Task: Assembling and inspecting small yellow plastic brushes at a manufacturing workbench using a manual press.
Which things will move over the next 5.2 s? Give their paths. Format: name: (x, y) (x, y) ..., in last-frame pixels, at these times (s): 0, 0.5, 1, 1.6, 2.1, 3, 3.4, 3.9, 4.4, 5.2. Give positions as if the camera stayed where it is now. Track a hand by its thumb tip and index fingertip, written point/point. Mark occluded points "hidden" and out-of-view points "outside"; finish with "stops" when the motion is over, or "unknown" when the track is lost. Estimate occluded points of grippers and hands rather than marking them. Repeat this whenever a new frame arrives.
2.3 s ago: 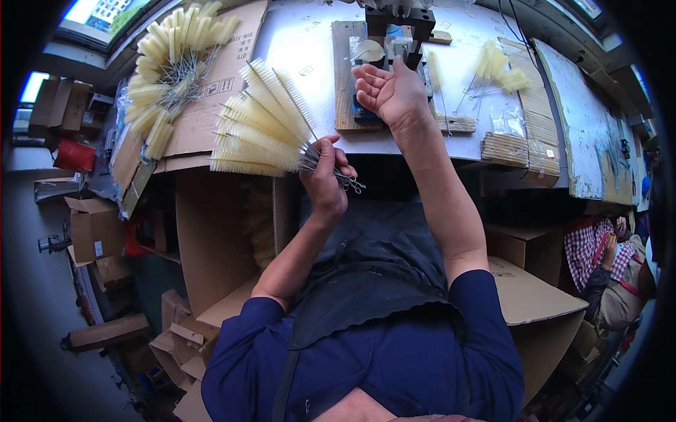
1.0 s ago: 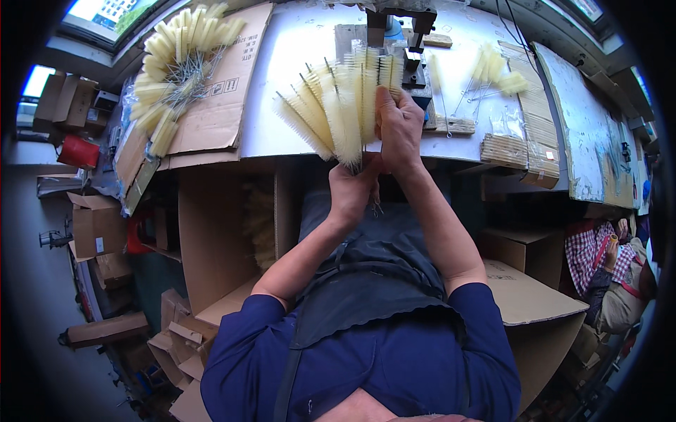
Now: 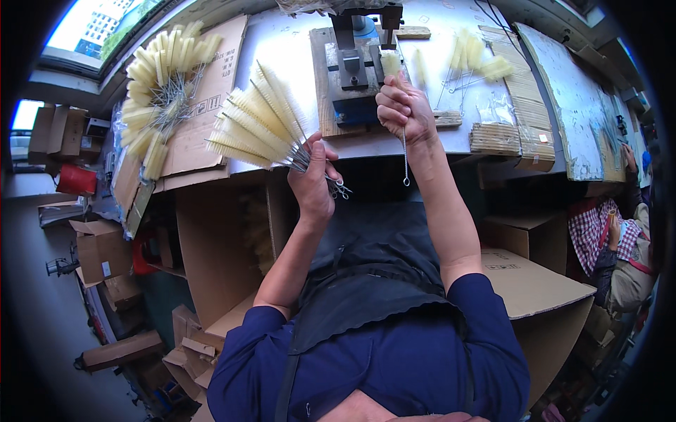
bunch of yellow wire-handled brushes: (266, 129) (271, 123) (279, 122) (260, 165) (275, 156) (239, 152) (245, 133) (261, 124) (280, 117) (286, 158)
yellow wire-handled brush: (397, 105) (397, 103) (425, 77) (425, 77) (425, 77) (425, 77) (425, 77) (425, 77) hidden hidden
yellow wire-handled brush: hidden hidden (330, 115) (364, 113) (359, 120) (372, 82) (372, 110) (398, 100) (422, 86) hidden
left hand: (318, 144)/(322, 135) (311, 142)/(313, 135) (330, 145)/(328, 137) (328, 163)/(334, 163) (340, 164)/(350, 169) (292, 157)/(305, 158) (290, 145)/(303, 135) (307, 138)/(315, 128) (305, 134)/(321, 129) (336, 169)/(337, 166)
right hand: (400, 71)/(396, 85) (401, 71)/(392, 81) (438, 54)/(443, 55) (356, 73)/(343, 87) (355, 94)/(342, 108) (363, 51)/(340, 65) (366, 84)/(357, 94) (395, 76)/(388, 87) (418, 61)/(409, 72) (372, 78)/(357, 87)

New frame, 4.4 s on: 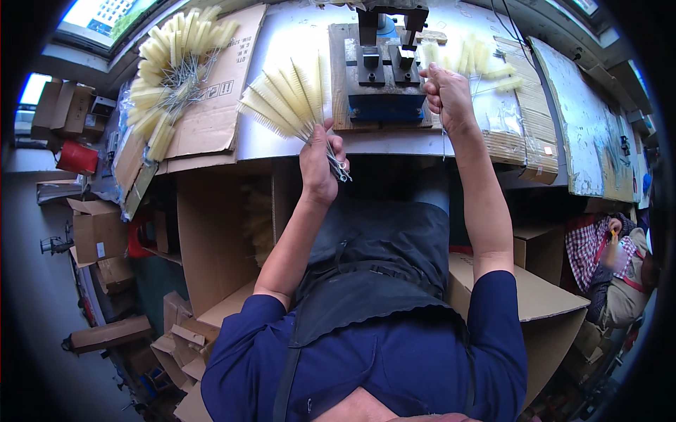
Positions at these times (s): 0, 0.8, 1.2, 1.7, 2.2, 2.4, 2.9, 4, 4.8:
bunch of yellow wire-handled brushes: (293, 108) (295, 149) (271, 150) (270, 140) (260, 136) (268, 131) (275, 125) (318, 125) (302, 156)
yellow wire-handled brush: hidden (385, 107) (378, 103) (359, 55) (383, 103) (407, 99) (411, 101) hidden hidden
yellow wire-handled brush: hidden hidden hidden hidden hidden hidden hidden (356, 103) (382, 99)
left hand: (317, 127)/(332, 123) (345, 164)/(346, 162) (323, 158)/(324, 152) (321, 151)/(322, 144) (310, 145)/(311, 139) (318, 144)/(318, 135) (322, 141)/(325, 135) (358, 156)/(362, 155) (344, 180)/(344, 176)
right hand: (433, 65)/(424, 76) (388, 77)/(372, 85) (382, 63)/(365, 79) (388, 54)/(356, 68) (385, 74)/(369, 85) (411, 73)/(396, 82) (414, 68)/(405, 80) (349, 102)/(353, 106) (380, 76)/(371, 84)

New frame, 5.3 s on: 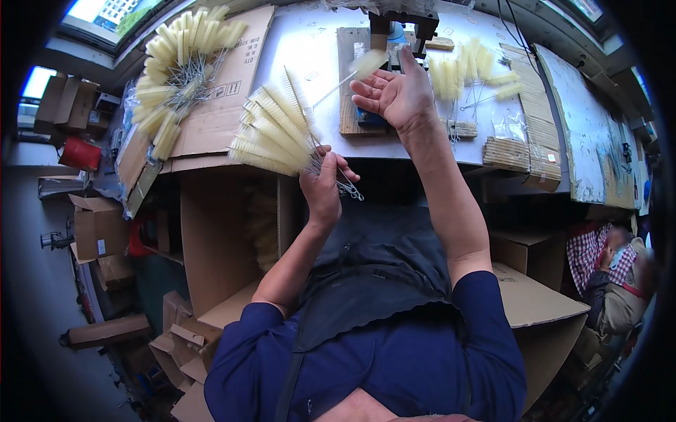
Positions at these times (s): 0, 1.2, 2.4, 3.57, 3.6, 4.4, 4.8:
bunch of yellow wire-handled brushes: (280, 135) (290, 127) (297, 129) (290, 119) stops
yellow wire-handled brush: (359, 71) (421, 105) hidden hidden hidden hidden hidden
yellow wire-handled brush: hidden hidden (386, 112) (420, 108) (421, 108) (422, 107) (439, 100)
left hand: (331, 154)/(333, 149) (338, 148)/(338, 141) (357, 150)/(359, 143) (320, 140)/(333, 129) (321, 141)/(334, 130) (331, 141)/(333, 132) (343, 143)/(342, 137)
right hand: (399, 52)/(367, 69) (428, 73)/(419, 85) (382, 81)/(367, 93) (422, 82)/(411, 94) (423, 81)/(413, 93) (420, 82)/(415, 96) (439, 72)/(429, 84)

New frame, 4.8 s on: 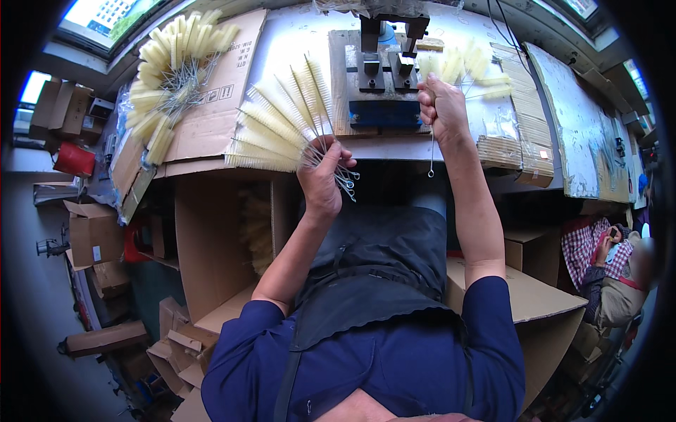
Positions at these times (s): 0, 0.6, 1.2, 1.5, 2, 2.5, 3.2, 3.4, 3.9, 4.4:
bunch of yellow wire-handled brushes: (285, 124) (323, 129) (259, 143) (261, 136) (263, 133) (249, 145) (300, 97) (284, 101) (282, 107) (277, 119)
yellow wire-handled brush: hidden (366, 112) (380, 100) (353, 86) (308, 93) (309, 116) (352, 150) (395, 117) (415, 105) (418, 103)
left hand: (336, 144)/(335, 139) (370, 160)/(368, 156) (307, 153)/(317, 146) (310, 147)/(320, 141) (308, 142)/(316, 136) (293, 150)/(296, 145) (334, 124)/(330, 117) (314, 121)/(321, 117) (316, 127)/(323, 124) (317, 133)/(318, 124)
right hand: (431, 73)/(421, 85) (362, 107)/(360, 113) (378, 78)/(365, 91) (391, 58)/(361, 77) (350, 72)/(337, 85) (305, 126)/(307, 125) (347, 140)/(348, 157) (399, 102)/(390, 120) (418, 82)/(411, 95) (417, 83)/(411, 96)

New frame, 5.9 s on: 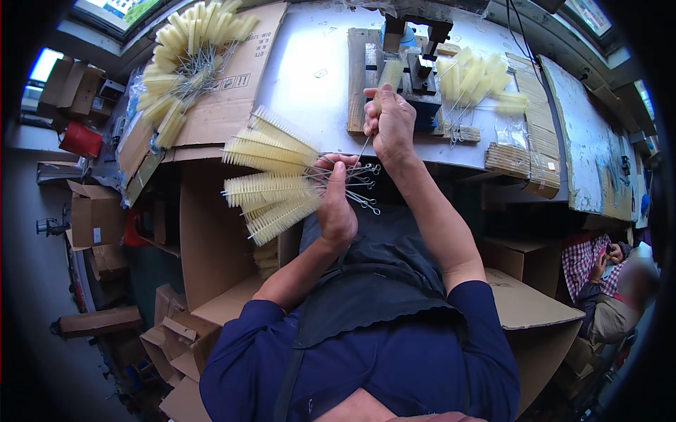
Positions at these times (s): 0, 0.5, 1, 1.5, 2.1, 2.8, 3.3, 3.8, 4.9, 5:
bunch of yellow wire-handled brushes: (277, 174) (240, 146) (261, 131) (261, 128) (275, 128) (295, 134) (288, 153) (262, 147) (275, 130) (278, 130)
yellow wire-handled brush: (382, 103) (391, 106) (393, 55) (376, 96) (430, 107) hidden hidden hidden hidden hidden
yellow wire-handled brush: hidden hidden hidden hidden (322, 103) (355, 113) (396, 105) (390, 99) (423, 104) (424, 103)
left hand: (339, 163)/(340, 157) (285, 143)/(289, 136) (308, 140)/(314, 133) (307, 137)/(312, 129) (328, 138)/(325, 129) (352, 142)/(350, 134) (346, 150)/(349, 144) (307, 146)/(310, 140) (317, 142)/(323, 140) (320, 141)/(326, 141)
right hand: (386, 86)/(367, 94) (400, 86)/(378, 93) (407, 67)/(378, 77) (380, 76)/(364, 89) (431, 79)/(419, 91) (463, 71)/(469, 73) (397, 86)/(384, 91) (397, 72)/(376, 79) (433, 85)/(414, 94) (434, 85)/(417, 93)

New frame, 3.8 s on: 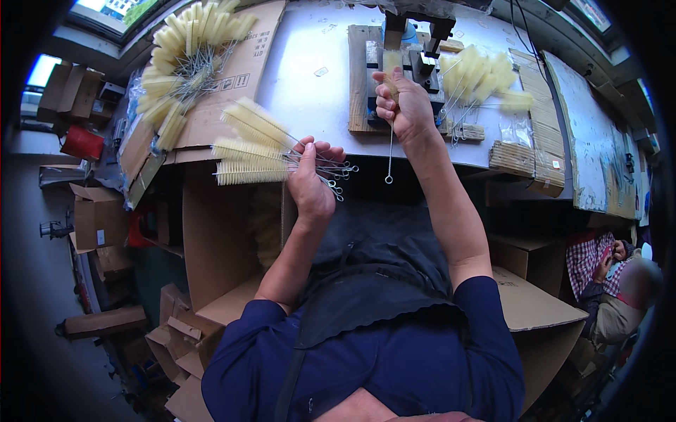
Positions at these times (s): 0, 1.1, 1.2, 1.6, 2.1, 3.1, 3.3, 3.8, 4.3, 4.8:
bunch of yellow wire-handled brushes: (262, 148) (275, 131) (279, 130) (277, 123) (300, 126) (279, 139) (287, 127) (291, 115) (304, 113) (293, 115)
yellow wire-handled brush: (392, 97) (425, 101) (427, 100) (429, 102) hidden hidden hidden hidden hidden hidden
yellow wire-handled brush: hidden hidden hidden hidden (348, 102) (387, 50) (388, 85) (396, 101) (429, 102) (430, 103)
left hand: (308, 146)/(311, 140) (318, 141)/(325, 140) (321, 141)/(327, 140) (328, 139)/(327, 136) (354, 142)/(351, 132) (328, 145)/(341, 140) (324, 140)/(338, 131) (321, 131)/(331, 122) (336, 131)/(342, 123) (326, 134)/(331, 122)
right hand: (399, 69)/(377, 77) (435, 82)/(416, 92) (436, 82)/(419, 91) (437, 79)/(425, 90) (488, 66)/(492, 69) (405, 58)/(375, 72) (393, 54)/(371, 68) (393, 78)/(386, 94) (430, 80)/(421, 93) (428, 84)/(420, 98)

